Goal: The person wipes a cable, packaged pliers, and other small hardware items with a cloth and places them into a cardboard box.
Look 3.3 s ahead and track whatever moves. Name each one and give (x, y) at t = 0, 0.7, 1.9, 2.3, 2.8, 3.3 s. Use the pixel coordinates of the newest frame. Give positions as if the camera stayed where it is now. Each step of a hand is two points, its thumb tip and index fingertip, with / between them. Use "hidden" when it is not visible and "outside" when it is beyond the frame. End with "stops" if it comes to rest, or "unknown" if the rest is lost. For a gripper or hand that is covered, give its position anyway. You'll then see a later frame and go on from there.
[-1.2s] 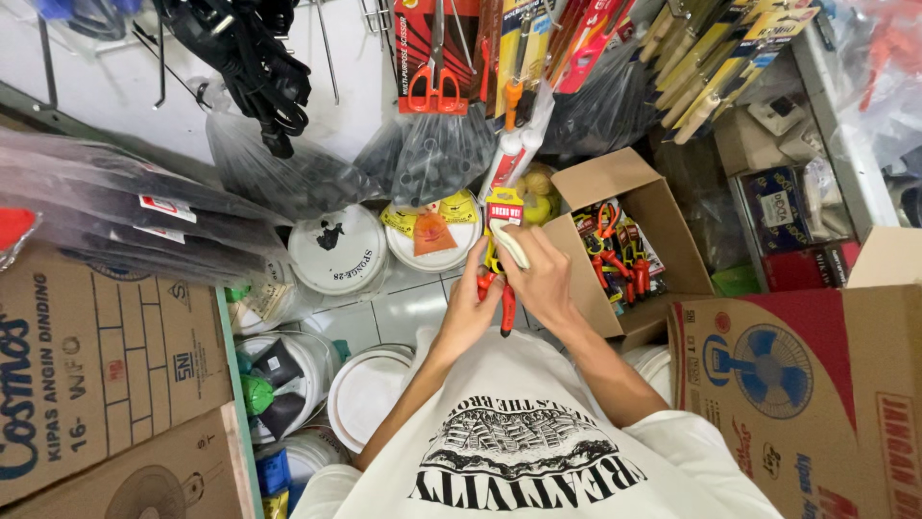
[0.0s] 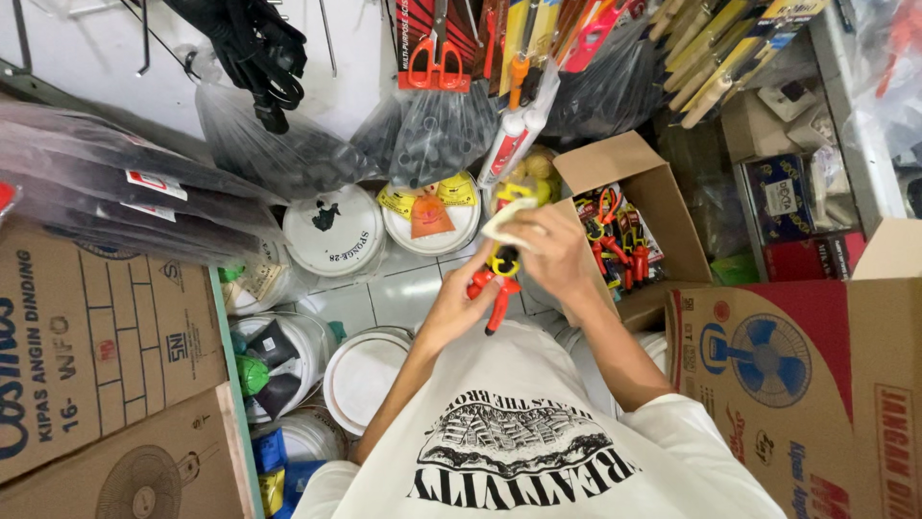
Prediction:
red-handled pliers on yellow card: (504, 261) (502, 245) (474, 289) (476, 293) (463, 276) (455, 254)
pale cream wiping cloth: (504, 225) (539, 233) (511, 220) (512, 225) (487, 295) (495, 288)
left hand: (496, 282)/(495, 234) (492, 257)/(484, 219) (469, 257)/(498, 285) (467, 263)/(496, 280) (445, 250)/(469, 243) (446, 235)/(436, 216)
right hand: (521, 232)/(504, 224) (538, 214)/(535, 201) (502, 230)/(501, 217) (498, 224)/(500, 215) (477, 296)/(478, 284) (489, 270)/(476, 272)

